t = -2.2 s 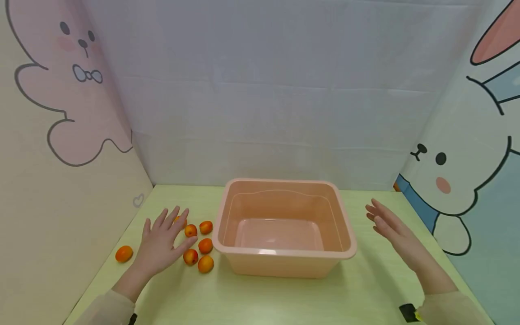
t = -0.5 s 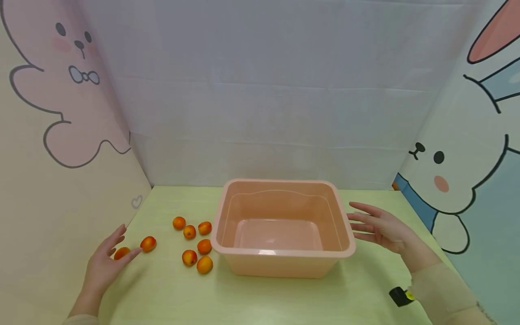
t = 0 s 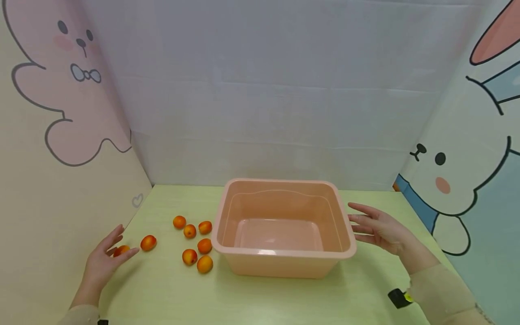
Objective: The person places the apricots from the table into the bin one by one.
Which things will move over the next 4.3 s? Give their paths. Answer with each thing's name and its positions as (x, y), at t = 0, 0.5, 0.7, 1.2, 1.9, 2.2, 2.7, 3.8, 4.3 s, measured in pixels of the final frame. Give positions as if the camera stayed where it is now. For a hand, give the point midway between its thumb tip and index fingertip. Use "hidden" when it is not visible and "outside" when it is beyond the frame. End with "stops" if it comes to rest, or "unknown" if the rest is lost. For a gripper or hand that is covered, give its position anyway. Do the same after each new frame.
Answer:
yellow-orange apricot: (122, 252) (122, 252) (122, 252) (122, 252) (123, 253) (123, 254) (125, 253) (166, 206) (196, 177)
left hand: (128, 235) (124, 242) (123, 245) (125, 248) (126, 249) (126, 251) (127, 252) (167, 205) (196, 176)

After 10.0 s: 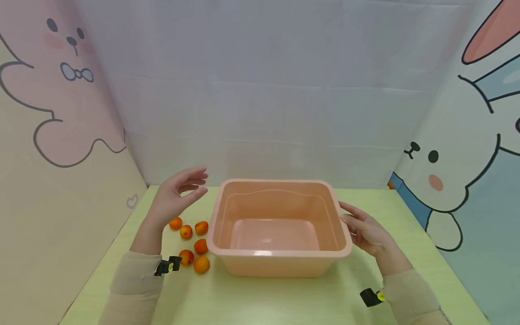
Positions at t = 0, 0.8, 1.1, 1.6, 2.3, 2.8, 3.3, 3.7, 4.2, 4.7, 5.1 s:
red-orange apricot: (144, 244) (144, 244) (144, 244) (144, 244) (144, 244) (144, 244) (143, 244) (143, 245) (146, 243) (154, 226) (173, 209)
left hand: (205, 180) (168, 205) (160, 211) (150, 221) (148, 229) (146, 239) (144, 244) (144, 243) (146, 241) (155, 224) (172, 207)

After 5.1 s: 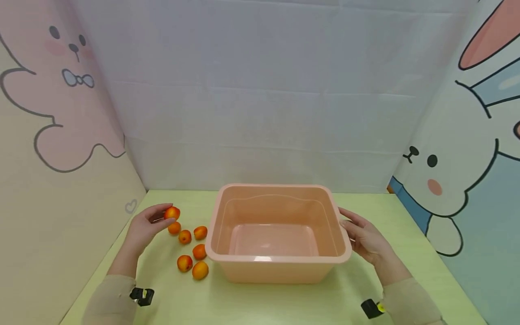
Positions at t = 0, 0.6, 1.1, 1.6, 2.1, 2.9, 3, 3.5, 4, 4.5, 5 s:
red-orange apricot: (172, 214) (204, 185) (228, 165) (259, 162) (274, 165) (284, 192) (285, 194) (285, 202) (289, 214) (289, 248) hidden
left hand: (172, 212) (204, 184) (228, 164) (259, 161) (274, 165) (286, 191) (287, 193) (287, 202) (291, 215) (290, 215) (292, 201)

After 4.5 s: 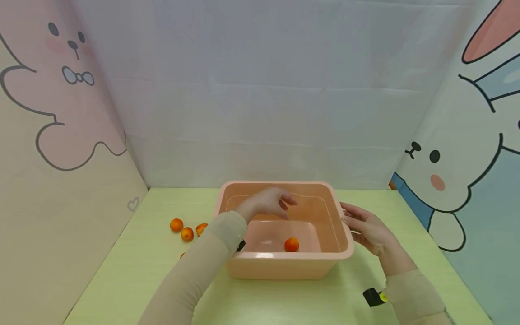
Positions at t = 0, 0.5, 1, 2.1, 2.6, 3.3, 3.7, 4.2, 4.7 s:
left hand: (292, 212) (294, 198) (275, 184) (200, 179) (188, 188) (175, 200) (174, 206) (176, 216) (177, 219)

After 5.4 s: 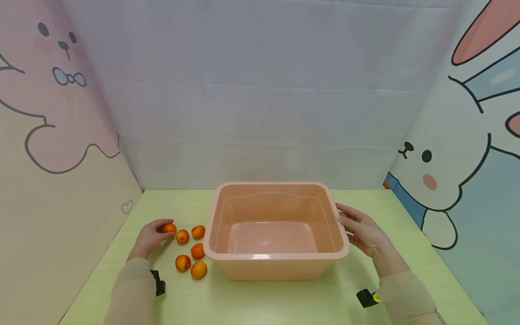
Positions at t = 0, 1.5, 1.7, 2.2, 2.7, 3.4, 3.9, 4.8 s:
small orange apricot: (169, 229) (154, 198) (155, 194) (167, 181) (188, 176) (202, 173) (222, 160) (272, 162)
left hand: (172, 228) (156, 197) (157, 192) (169, 179) (189, 175) (203, 172) (224, 160) (274, 162)

